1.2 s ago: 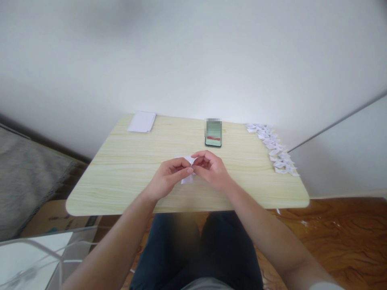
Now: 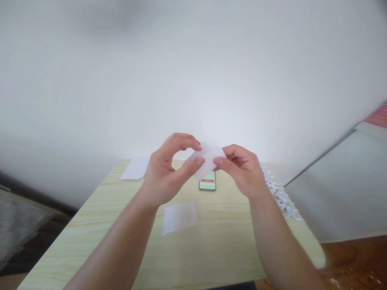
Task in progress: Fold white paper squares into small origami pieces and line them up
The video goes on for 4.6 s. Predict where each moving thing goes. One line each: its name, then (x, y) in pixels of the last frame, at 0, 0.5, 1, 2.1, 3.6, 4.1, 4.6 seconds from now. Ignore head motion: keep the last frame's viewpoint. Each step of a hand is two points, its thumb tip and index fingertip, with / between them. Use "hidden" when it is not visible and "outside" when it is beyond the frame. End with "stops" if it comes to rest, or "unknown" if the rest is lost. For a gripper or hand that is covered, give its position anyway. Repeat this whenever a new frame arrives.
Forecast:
white paper piece: (207, 160) (227, 136) (229, 143) (225, 145) (221, 150) (218, 153) (218, 156)
left hand: (198, 157)/(198, 153) (206, 141)/(208, 148) (211, 147)/(210, 157) (214, 142)/(212, 152) (213, 153)/(213, 154) (211, 147)/(212, 152) (212, 149)/(211, 153)
right hand: (217, 161)/(216, 161) (240, 139)/(241, 140) (240, 141)/(245, 137) (239, 143)/(248, 136) (234, 147)/(236, 142) (232, 147)/(235, 142) (232, 147)/(233, 144)

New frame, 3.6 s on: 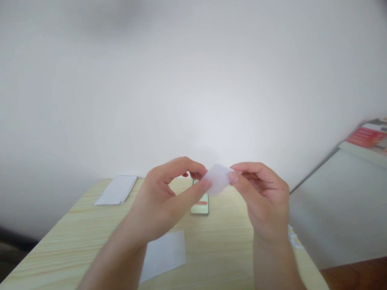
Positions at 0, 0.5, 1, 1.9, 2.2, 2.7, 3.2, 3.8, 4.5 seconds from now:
white paper piece: (218, 179) (215, 183) (214, 186) (221, 190) (216, 187) (208, 176) (204, 175) (210, 176) (212, 173)
left hand: (208, 182)/(209, 182) (207, 176)/(207, 181) (207, 179)/(206, 183) (206, 180)/(204, 193) (201, 173)/(198, 187) (191, 164)/(193, 174) (189, 163)/(190, 173) (210, 173)/(208, 176) (198, 173)/(209, 173)
right hand: (232, 175)/(234, 170) (229, 176)/(232, 170) (229, 176)/(231, 172) (227, 176)/(224, 177) (223, 174)/(223, 186) (221, 172)/(218, 182) (215, 179)/(213, 187) (220, 172)/(217, 172) (225, 169)/(222, 162)

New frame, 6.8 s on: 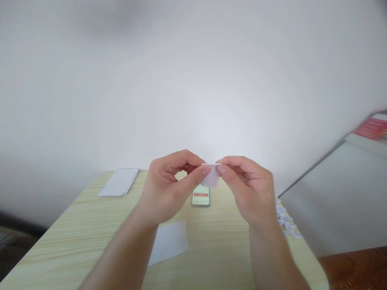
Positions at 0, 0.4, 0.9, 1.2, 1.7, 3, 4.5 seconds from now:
white paper piece: (210, 175) (211, 175) (214, 174) (217, 170) (219, 166) (213, 159) (220, 252)
left hand: (210, 170)/(209, 174) (209, 169)/(209, 176) (212, 168)/(206, 180) (214, 169)/(201, 184) (215, 171)/(204, 183) (201, 162)/(201, 161) (211, 259)/(215, 260)
right hand: (220, 168)/(218, 165) (219, 168)/(218, 165) (222, 164)/(222, 163) (224, 159)/(224, 159) (227, 156)/(227, 157) (219, 165)/(222, 155) (232, 267)/(225, 267)

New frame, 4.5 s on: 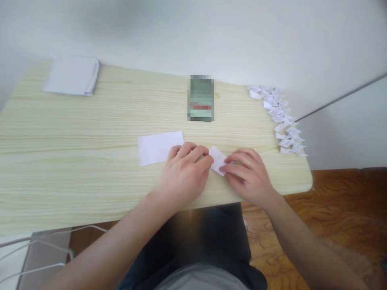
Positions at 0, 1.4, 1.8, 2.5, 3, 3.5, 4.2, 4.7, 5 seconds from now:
left hand: (207, 165)/(211, 166) (203, 176)/(211, 172) (206, 178)/(215, 171) (207, 183)/(215, 174) (209, 181)/(215, 174) (211, 184)/(217, 174) (199, 172)/(208, 172) (205, 165)/(204, 166) (205, 163)/(204, 165)
right hand: (229, 171)/(222, 171) (222, 164)/(224, 167) (222, 164)/(224, 167) (220, 160)/(222, 159) (221, 161)/(226, 159) (224, 161)/(224, 162) (218, 166)/(218, 163) (217, 168)/(213, 167) (214, 167)/(213, 168)

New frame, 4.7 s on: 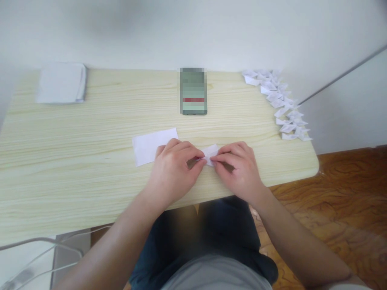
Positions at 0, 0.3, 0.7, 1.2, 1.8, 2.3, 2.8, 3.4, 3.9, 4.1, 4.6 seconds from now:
white paper piece: (210, 155) (210, 153) (210, 153) (210, 153) (210, 153) (208, 155) (205, 155) (208, 119) hidden hidden hidden
left hand: (203, 159)/(203, 160) (203, 157)/(203, 160) (203, 157)/(202, 160) (202, 158)/(201, 161) (201, 157)/(204, 160) (194, 157)/(204, 158) (197, 156)/(200, 148) (199, 106)/(199, 112) unknown
right hand: (216, 161)/(212, 161) (213, 161)/(212, 162) (212, 160)/(212, 161) (211, 163)/(212, 162) (216, 163)/(212, 161) (218, 164)/(212, 160) (213, 160)/(211, 148) (215, 111)/(217, 109) unknown

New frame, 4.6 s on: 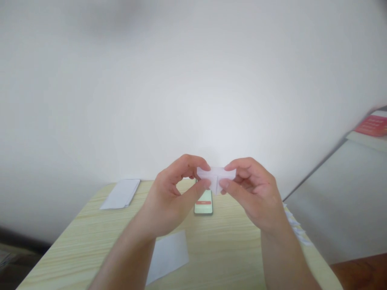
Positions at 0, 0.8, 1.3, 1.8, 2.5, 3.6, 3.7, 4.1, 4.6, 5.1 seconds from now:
left hand: (207, 182)/(207, 173) (209, 181)/(208, 169) (208, 181)/(211, 171) (208, 180)/(211, 170) (209, 180)/(210, 169) (206, 179)/(209, 179) (205, 180)/(209, 180) (207, 183)/(211, 184) (211, 173)/(210, 181) (212, 174)/(210, 179)
right hand: (224, 182)/(226, 171) (224, 181)/(225, 173) (224, 181)/(226, 172) (224, 182)/(222, 168) (224, 182)/(221, 172) (223, 181)/(221, 171) (222, 179)/(221, 174) (222, 180)/(222, 179) (220, 177)/(223, 161) (219, 175)/(218, 182)

